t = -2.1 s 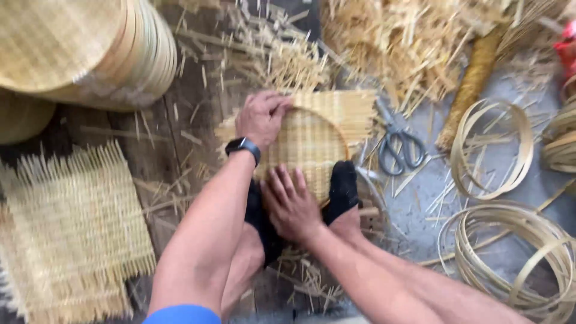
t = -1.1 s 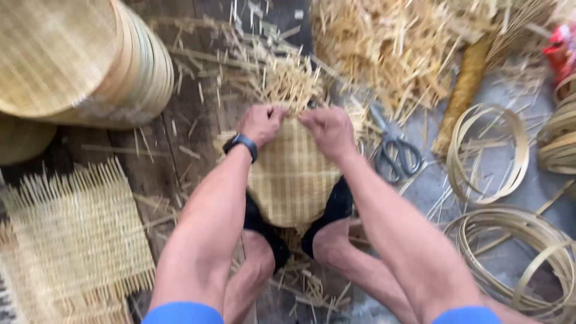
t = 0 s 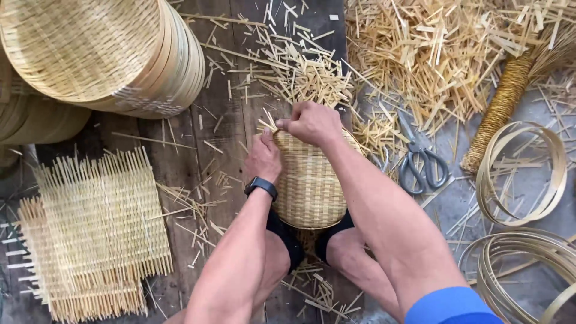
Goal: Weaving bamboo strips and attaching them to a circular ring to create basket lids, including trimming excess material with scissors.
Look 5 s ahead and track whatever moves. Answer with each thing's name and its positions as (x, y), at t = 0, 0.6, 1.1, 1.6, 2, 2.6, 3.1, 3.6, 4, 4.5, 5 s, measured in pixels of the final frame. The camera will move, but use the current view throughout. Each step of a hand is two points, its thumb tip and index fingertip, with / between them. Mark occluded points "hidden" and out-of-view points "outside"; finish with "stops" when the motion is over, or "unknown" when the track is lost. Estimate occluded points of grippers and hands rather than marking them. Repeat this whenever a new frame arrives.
round woven bamboo lid: (311, 180) (308, 171) (309, 174) (321, 173) (316, 176) (315, 179) (318, 184) (325, 187) (321, 184) (315, 181) (312, 184)
round wooden mold with handle: hidden hidden (309, 173) (321, 173) (316, 176) (315, 178) (318, 184) (325, 187) (321, 183) (316, 181) (312, 184)
large metal scissors: (418, 156) (418, 156) (411, 153) (415, 174) (390, 197) (385, 189) (375, 165) (375, 151) (371, 149) (371, 146) (379, 153)
left hand: (266, 128)/(266, 138) (286, 147)/(272, 142) (301, 224)/(309, 221) (335, 191)/(327, 143) (326, 194)/(326, 151) (339, 181)/(299, 150) (339, 183)/(301, 154) (340, 196)/(320, 151) (329, 200)/(329, 152) (316, 204)/(336, 164) (332, 213)/(337, 175)
right hand: (275, 124)/(295, 126) (382, 134)/(391, 122) (417, 177)/(434, 163) (411, 191)/(417, 185) (380, 185)/(377, 192) (389, 206)/(409, 196) (380, 175)/(401, 170) (388, 163)/(405, 156) (379, 156)/(400, 153) (391, 151)/(400, 152) (400, 161)/(404, 157)

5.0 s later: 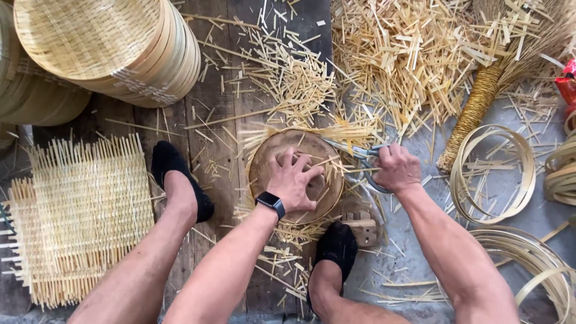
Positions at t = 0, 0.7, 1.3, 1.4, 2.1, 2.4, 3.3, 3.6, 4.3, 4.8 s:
large metal scissors: (362, 154) (356, 156) (360, 162) (359, 159) (347, 152) (343, 151) (344, 150) (349, 151) (404, 148) (404, 148)
left hand: (313, 205)/(320, 169) (299, 222)/(321, 190) (303, 199)/(298, 150) (303, 200)/(302, 151) (293, 198)/(296, 151) (292, 200)/(306, 162) (297, 216)/(311, 178) (290, 218)/(310, 181) (282, 137)/(279, 128) (307, 135)/(299, 138)
right hand: (380, 160)/(384, 157) (367, 160)/(372, 153) (376, 168)/(381, 165) (367, 165)/(378, 158) (363, 160)/(369, 155) (359, 158)/(366, 149) (362, 157)/(370, 150) (354, 162)/(373, 154) (363, 164)/(368, 155) (335, 162)/(339, 161)

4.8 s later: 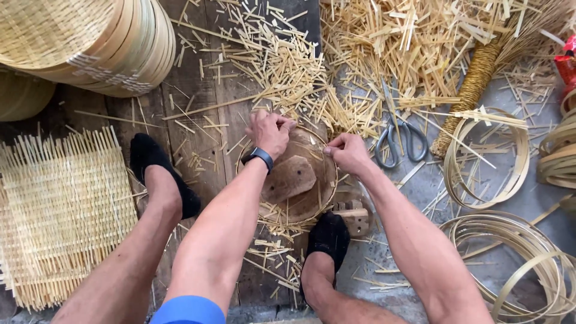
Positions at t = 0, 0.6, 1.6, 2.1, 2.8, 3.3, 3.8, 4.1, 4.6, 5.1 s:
round woven bamboo lid: (288, 176) (290, 177) (297, 163) (284, 131) (290, 128) (297, 126) (266, 134) (267, 135) (270, 127) outside
round wooden mold with handle: (289, 177) (287, 180) (291, 170) (275, 149) (286, 145) (296, 143) (340, 163) (390, 166) (349, 192) (276, 179)
left hand: (296, 123)/(288, 127) (246, 161)/(240, 162) (283, 212)/(278, 204) (241, 182)/(243, 162) (219, 148)/(248, 127) (247, 144)/(256, 126) (194, 132)/(217, 131) (210, 166)/(224, 157) (228, 188)/(245, 171) (18, 46)/(29, 29)
right hand: (326, 150)/(331, 150) (334, 183)/(334, 183) (324, 205)/(324, 196) (279, 181)/(310, 137) (270, 165)/(317, 129) (286, 151)/(323, 136) (357, 175)/(351, 141) (407, 183)/(401, 155) (380, 197)/(358, 171) (335, 183)/(308, 170)

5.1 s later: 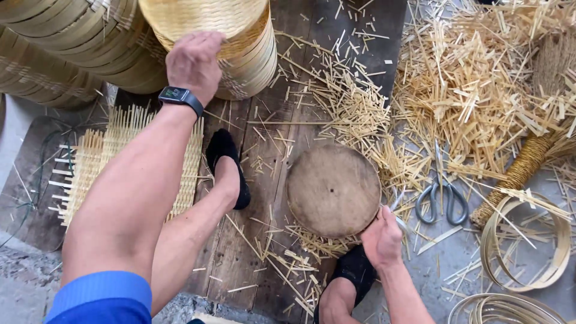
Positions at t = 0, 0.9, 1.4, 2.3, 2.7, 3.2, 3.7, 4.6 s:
round woven bamboo lid: (205, 14) (202, 13) (210, 9) (209, 7) (225, 14) stops
round wooden mold with handle: (333, 191) (321, 183) (326, 186) (328, 188) (331, 187) (332, 183) (329, 181) (321, 176)
square woven bamboo mat: (135, 148) (135, 148) (135, 148) (135, 148) (135, 148) (135, 148) (142, 167) (132, 148)
left hand: (208, 43)/(220, 35) (180, 181)/(156, 159) (220, 60)/(218, 60) (217, 58)/(219, 58) (214, 94)/(201, 77) (190, 174)/(162, 160) (186, 185)/(168, 166) (77, 170)/(96, 148)
right hand: (386, 206)/(362, 191) (337, 221)/(328, 221) (342, 226)/(333, 231) (344, 230)/(334, 236) (345, 228)/(336, 234) (347, 225)/(337, 232) (344, 222)/(335, 227) (373, 209)/(367, 207)

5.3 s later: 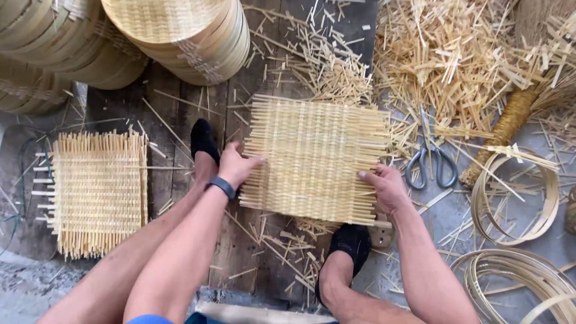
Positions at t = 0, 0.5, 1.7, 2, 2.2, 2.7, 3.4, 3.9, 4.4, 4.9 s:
square woven bamboo mat: (315, 159) (322, 156) (319, 163) (319, 163) (319, 163) (319, 163) (319, 163) (319, 163) (331, 148) (338, 148)
thin bamboo ring: hidden (537, 199) (368, 142) (343, 144) (335, 126) (316, 157) (318, 156) (322, 153) (331, 159) (332, 166)
left hand: (258, 156)/(232, 135) (274, 154)/(269, 146) (279, 107)/(296, 115) (265, 105)/(273, 117) (259, 109)/(272, 114) (270, 149)/(269, 144) (271, 146)/(269, 141) (276, 143)/(278, 136) (328, 121)/(329, 102) (335, 118)/(334, 116)
right hand: (360, 175)/(356, 167) (469, 177)/(488, 175) (487, 112)/(480, 79) (418, 130)/(406, 114) (413, 126)/(413, 108) (363, 163)/(368, 151) (366, 163)/(372, 158) (369, 163)/(376, 157) (306, 204)/(313, 165) (299, 207)/(304, 174)

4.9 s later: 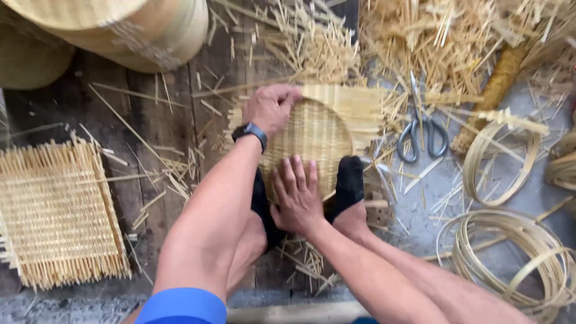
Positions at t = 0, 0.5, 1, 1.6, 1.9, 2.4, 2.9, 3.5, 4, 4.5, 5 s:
large metal scissors: (420, 122) (420, 122) (420, 122) (420, 122) (420, 122) (420, 122) (420, 122) (405, 120) (411, 166) (360, 158) (359, 138)
square woven bamboo mat: (308, 142) (309, 141) (303, 139) (297, 143) (295, 146) (285, 158) (274, 148) (302, 152) (310, 133) (306, 153) (303, 145)
thin bamboo ring: (304, 151) (305, 153) (295, 148) (292, 149) (292, 152) (293, 157) (278, 131) (290, 146) (296, 136) (293, 152) (291, 146)
left hand: (300, 93)/(298, 90) (298, 100)/(300, 101) (298, 85)/(284, 99) (294, 88)/(280, 101) (294, 89)/(286, 97) (242, 106)/(241, 116) (264, 100)/(239, 83) (267, 186)/(273, 181) (317, 154)/(312, 108) (269, 116)/(248, 106) (271, 123)/(248, 120)
right hand: (274, 201)/(274, 165) (312, 103)/(315, 86) (322, 106)/(323, 96) (328, 102)/(330, 111) (330, 94)/(331, 88) (248, 99)/(265, 99) (426, 126)/(432, 120) (397, 147)/(419, 134) (395, 172)/(402, 177) (359, 175)/(381, 161) (357, 151)/(377, 141)

